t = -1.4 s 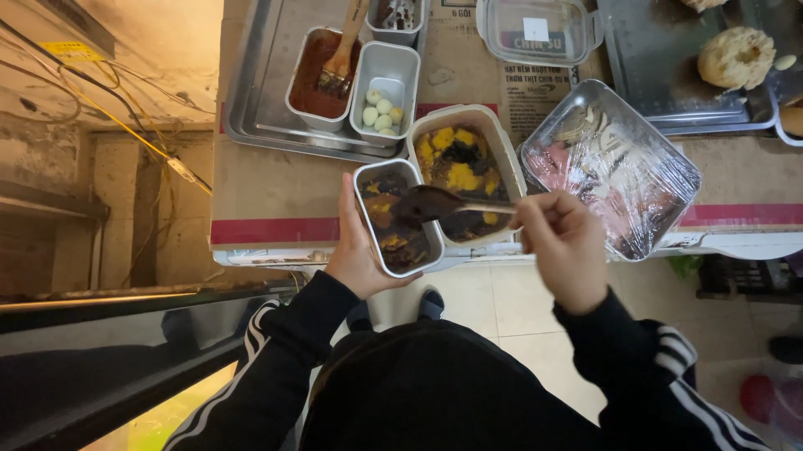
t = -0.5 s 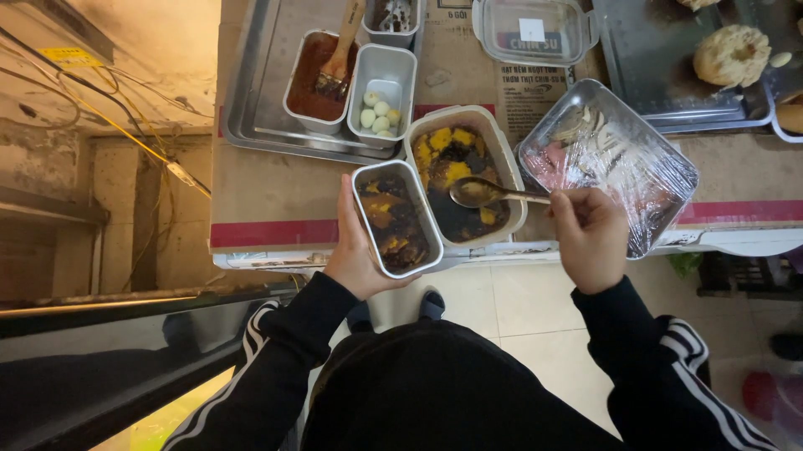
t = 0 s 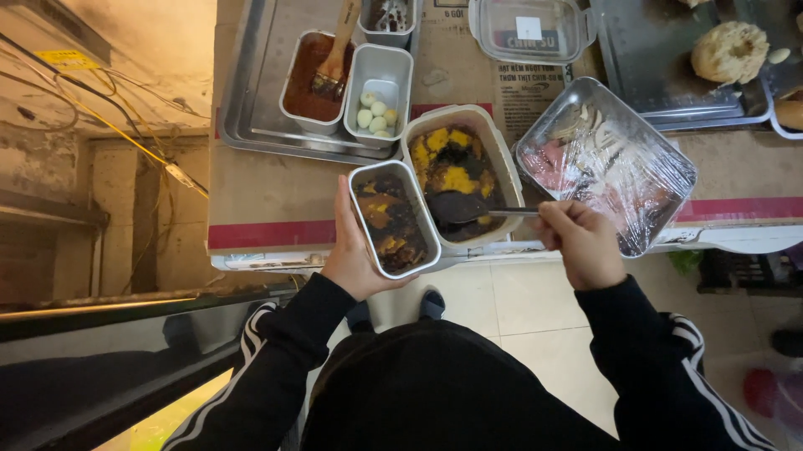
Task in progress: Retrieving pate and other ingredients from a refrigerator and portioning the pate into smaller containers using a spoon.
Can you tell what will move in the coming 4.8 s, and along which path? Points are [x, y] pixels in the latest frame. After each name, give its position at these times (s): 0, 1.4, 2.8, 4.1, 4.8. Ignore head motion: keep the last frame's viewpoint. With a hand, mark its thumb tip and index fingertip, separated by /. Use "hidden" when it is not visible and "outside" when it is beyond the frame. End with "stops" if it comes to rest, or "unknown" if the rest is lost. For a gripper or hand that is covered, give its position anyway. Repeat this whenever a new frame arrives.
dark long-handled spoon: [482, 210] [491, 196] [412, 207] [487, 203] [426, 218]
right hand: [539, 204]/[534, 216] [552, 183]/[548, 184] [477, 243]/[481, 231] [547, 200]/[541, 208] [483, 238]/[482, 238]

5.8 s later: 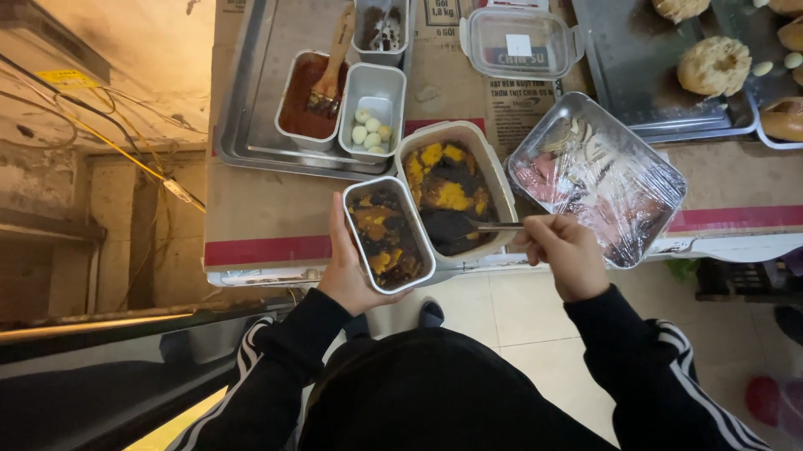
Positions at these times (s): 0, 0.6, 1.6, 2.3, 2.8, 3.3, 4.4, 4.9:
dark long-handled spoon: [477, 225] [441, 231] [478, 221] [458, 217] [459, 212] [501, 207] [484, 210] [423, 224]
right hand: [525, 220]/[519, 228] [503, 229]/[501, 233] [521, 217]/[516, 222] [519, 219]/[514, 224] [531, 221]/[526, 223] [547, 198]/[544, 197] [545, 203]/[542, 210] [479, 243]/[482, 244]

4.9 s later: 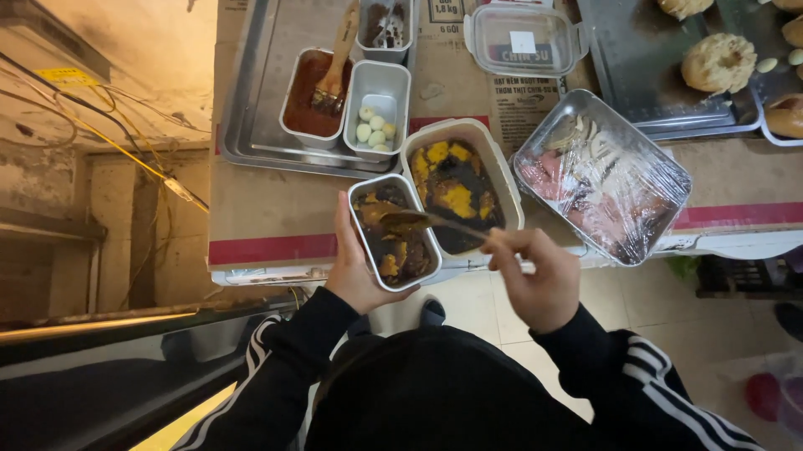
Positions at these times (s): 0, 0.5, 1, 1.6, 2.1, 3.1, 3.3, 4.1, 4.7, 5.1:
small rectangular metal pate tin: [394, 233] [394, 232] [392, 232] [386, 235] [383, 234] [378, 225] [365, 221] [287, 184] [306, 177] [321, 165]
dark long-handled spoon: [432, 222] [481, 212] [482, 218] [414, 218] [335, 200] stops
left hand: [421, 293]/[340, 197] [419, 293]/[340, 196] [419, 292]/[340, 196] [420, 291]/[339, 196] [417, 293]/[338, 198] [406, 294]/[321, 213] [390, 285]/[302, 219] [341, 233]/[229, 211] [340, 240]/[235, 225] [378, 281]/[326, 286]
right hand: [486, 241]/[490, 242] [531, 213]/[527, 218] [539, 216]/[535, 224] [469, 253]/[471, 249] [446, 278]/[444, 269] [407, 299]/[404, 254] [392, 294]/[393, 254] [399, 288]/[386, 272] [566, 136]/[558, 141] [525, 97]/[528, 75]

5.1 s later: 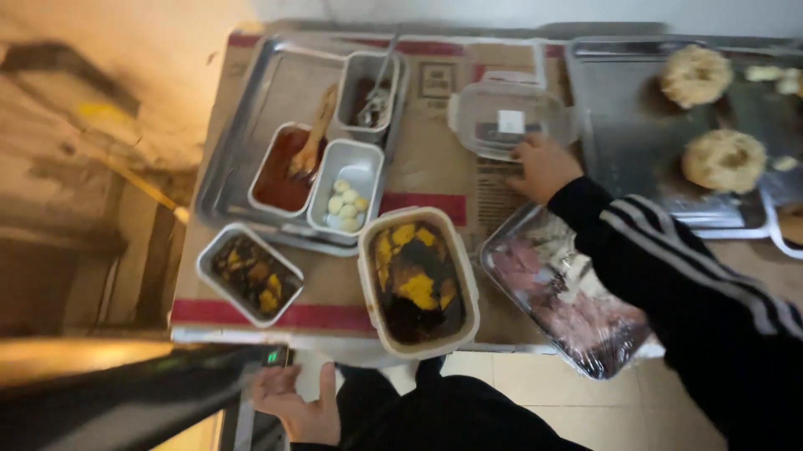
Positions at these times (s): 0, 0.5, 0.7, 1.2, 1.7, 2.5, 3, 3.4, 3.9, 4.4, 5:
plastic food box of pate: [418, 282] [418, 282] [418, 282] [418, 282] [418, 282] [424, 286] [426, 284] [426, 287] [423, 287] [425, 287] [426, 317]
clear plastic lid with label: [511, 121] [538, 105] [589, 103] [405, 268] [422, 275] [423, 280] [427, 280] [428, 283] [424, 283] [424, 285] [422, 316]
left hand: [324, 369]/[268, 371] [333, 355]/[322, 344] [335, 330]/[339, 323] [357, 309]/[352, 271] [386, 284]/[351, 261] [385, 291]/[368, 278] [386, 262]/[364, 233] [423, 210]/[412, 214] [426, 206]/[412, 217] [337, 281]/[346, 265] [305, 388]/[323, 372]
right hand: [511, 181]/[516, 159] [585, 83]/[594, 89] [638, 91]/[648, 94] [504, 242]/[500, 238] [468, 268]/[497, 244] [470, 277]/[474, 267] [469, 308]/[484, 286] [440, 349]/[433, 375] [440, 336]/[430, 361] [443, 345]/[447, 339] [430, 384]/[437, 354]

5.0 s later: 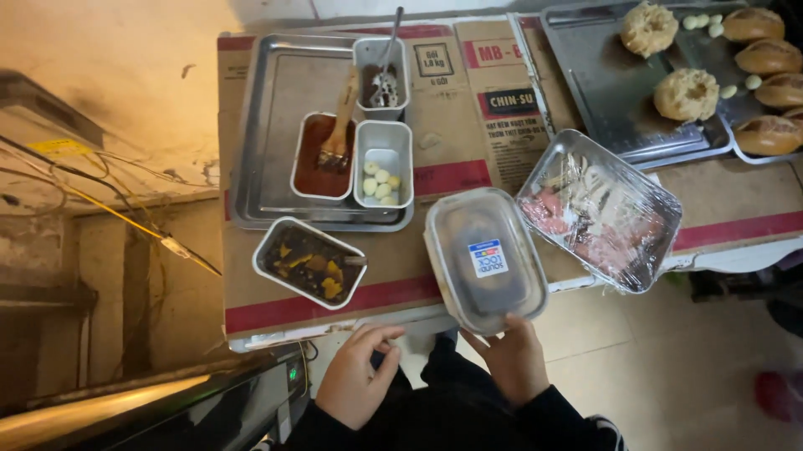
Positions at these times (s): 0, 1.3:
plastic food box of pate: [484, 263] outside
clear plastic lid with label: [487, 258] [518, 385]
left hand: [395, 348]/[404, 333] outside
right hand: [507, 317]/[498, 297] outside/[523, 388]

